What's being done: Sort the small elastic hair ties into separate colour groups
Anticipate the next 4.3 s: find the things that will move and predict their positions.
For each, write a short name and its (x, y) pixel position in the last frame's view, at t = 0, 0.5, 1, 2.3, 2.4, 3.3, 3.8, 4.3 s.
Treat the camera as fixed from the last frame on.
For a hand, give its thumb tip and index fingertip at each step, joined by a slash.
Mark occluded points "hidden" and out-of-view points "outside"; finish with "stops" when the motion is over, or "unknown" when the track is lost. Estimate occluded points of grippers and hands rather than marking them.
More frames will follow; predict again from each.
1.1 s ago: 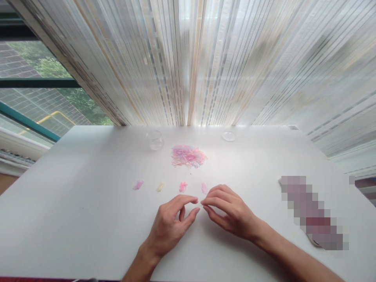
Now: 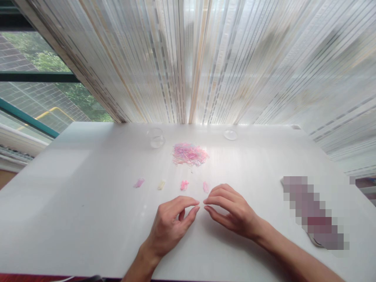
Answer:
pale yellow hair tie: (201, 204) (202, 205) (202, 205) (164, 162) (169, 150) (156, 183) (159, 185) (161, 185)
left hand: (195, 208)/(199, 206) (195, 208)/(199, 208) (195, 208)/(200, 209) (154, 165)/(155, 166) (167, 152)/(169, 154) (151, 181)/(154, 184) (152, 184)/(156, 187) (154, 185)/(158, 188)
right hand: (208, 206)/(205, 206) (207, 209)/(204, 206) (208, 207)/(203, 206) (224, 177)/(219, 177) (225, 172)/(221, 172) (223, 167)/(222, 170) stops

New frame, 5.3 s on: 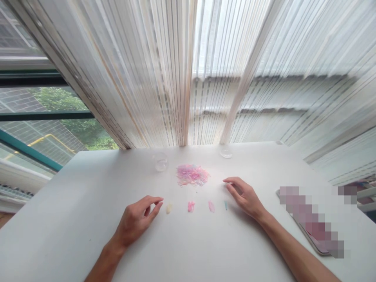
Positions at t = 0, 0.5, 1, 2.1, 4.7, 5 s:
left hand: (159, 204)/(162, 202) (181, 169)/(182, 167) (191, 173)/(192, 166) unknown
right hand: (228, 185)/(223, 183) (216, 178)/(213, 173) (206, 175)/(204, 170) (211, 177)/(205, 176) (220, 178)/(216, 176) (220, 178)/(216, 176)

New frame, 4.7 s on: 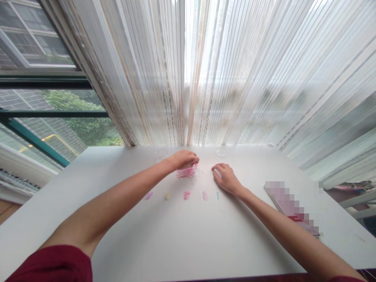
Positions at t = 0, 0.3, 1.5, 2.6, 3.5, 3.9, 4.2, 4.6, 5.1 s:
small bunch of mixed pastel hair ties: hidden (196, 164) (185, 229) (186, 230) (186, 230) (186, 230) (189, 231) stops
right hand: (215, 173)/(211, 171) (215, 173)/(211, 171) (215, 173)/(211, 171) (203, 175)/(202, 174) (205, 196)/(203, 198) (195, 240)/(197, 230) (195, 234)/(199, 234) (193, 232)/(195, 229) (195, 226)/(194, 228)

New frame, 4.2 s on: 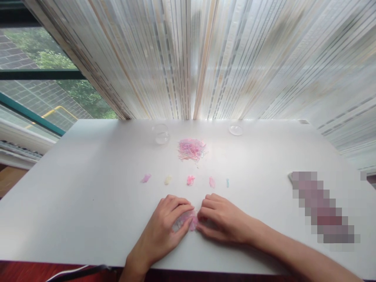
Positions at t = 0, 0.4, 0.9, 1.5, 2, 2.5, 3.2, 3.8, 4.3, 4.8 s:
light blue hair tie: hidden hidden hidden hidden hidden hidden hidden hidden (205, 193) (221, 173)
left hand: (188, 217)/(195, 212) (188, 217)/(194, 215) (188, 218)/(192, 214) (188, 217)/(190, 215) (184, 215)/(187, 214) (184, 219)/(189, 217) (188, 214)/(193, 208) (187, 213)/(195, 211) (191, 211)/(197, 212) (188, 211)/(192, 212)
right hand: (198, 226)/(202, 225) (196, 225)/(198, 221) (198, 218)/(197, 219) (202, 217)/(200, 219) (202, 217)/(200, 220) (199, 221)/(196, 215) (199, 214)/(199, 218) (203, 214)/(198, 214) (210, 200)/(204, 194) (224, 185)/(219, 176)

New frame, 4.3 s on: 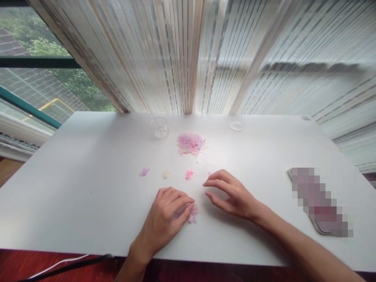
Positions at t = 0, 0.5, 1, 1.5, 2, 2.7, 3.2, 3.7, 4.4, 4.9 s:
light blue hair tie: (204, 186) (220, 168) (223, 172) (224, 175) hidden hidden hidden hidden hidden hidden
light blue hair tie: hidden hidden hidden hidden hidden (175, 220) (174, 214) (173, 213) (200, 205) (201, 204)
left hand: (189, 204)/(195, 205) (186, 204)/(190, 205) (185, 203)/(189, 204) (185, 203)/(188, 204) (171, 209)/(177, 206) (171, 217)/(174, 223) (170, 214)/(171, 218) (169, 212)/(169, 220) (193, 208)/(199, 208) (195, 208)/(198, 209)
right hand: (209, 193)/(203, 188) (223, 180)/(218, 171) (230, 176)/(224, 175) (227, 178)/(226, 178) (229, 175)/(227, 177) (224, 175)/(220, 177) (219, 180)/(216, 182) (217, 182)/(212, 184) (206, 208)/(200, 207) (205, 207)/(202, 208)

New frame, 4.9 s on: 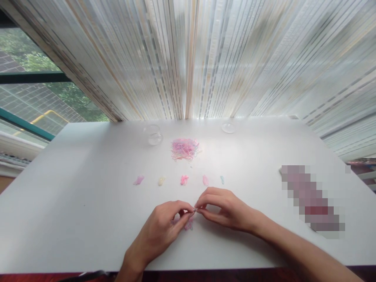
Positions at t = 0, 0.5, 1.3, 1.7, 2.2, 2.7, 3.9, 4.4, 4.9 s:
light blue hair tie: (195, 210) (222, 175) (223, 177) (222, 177) (223, 179) hidden hidden hidden hidden
pink hair tie: hidden hidden hidden hidden hidden hidden (179, 215) (183, 212) (199, 213)
left hand: (190, 214)/(193, 214) (169, 206)/(171, 207) (165, 208)/(167, 207) (165, 207)/(167, 208) (165, 208)/(166, 207) (166, 208)/(167, 207) (173, 217)/(179, 217) (178, 214)/(184, 215) (194, 213)/(197, 215)
right hand: (199, 212)/(196, 214) (225, 174)/(223, 177) (228, 175)/(224, 178) (226, 176)/(223, 180) (221, 188)/(220, 181) (226, 183)/(223, 181) (221, 177)/(217, 178) (213, 192)/(207, 191) (201, 215)/(200, 214)

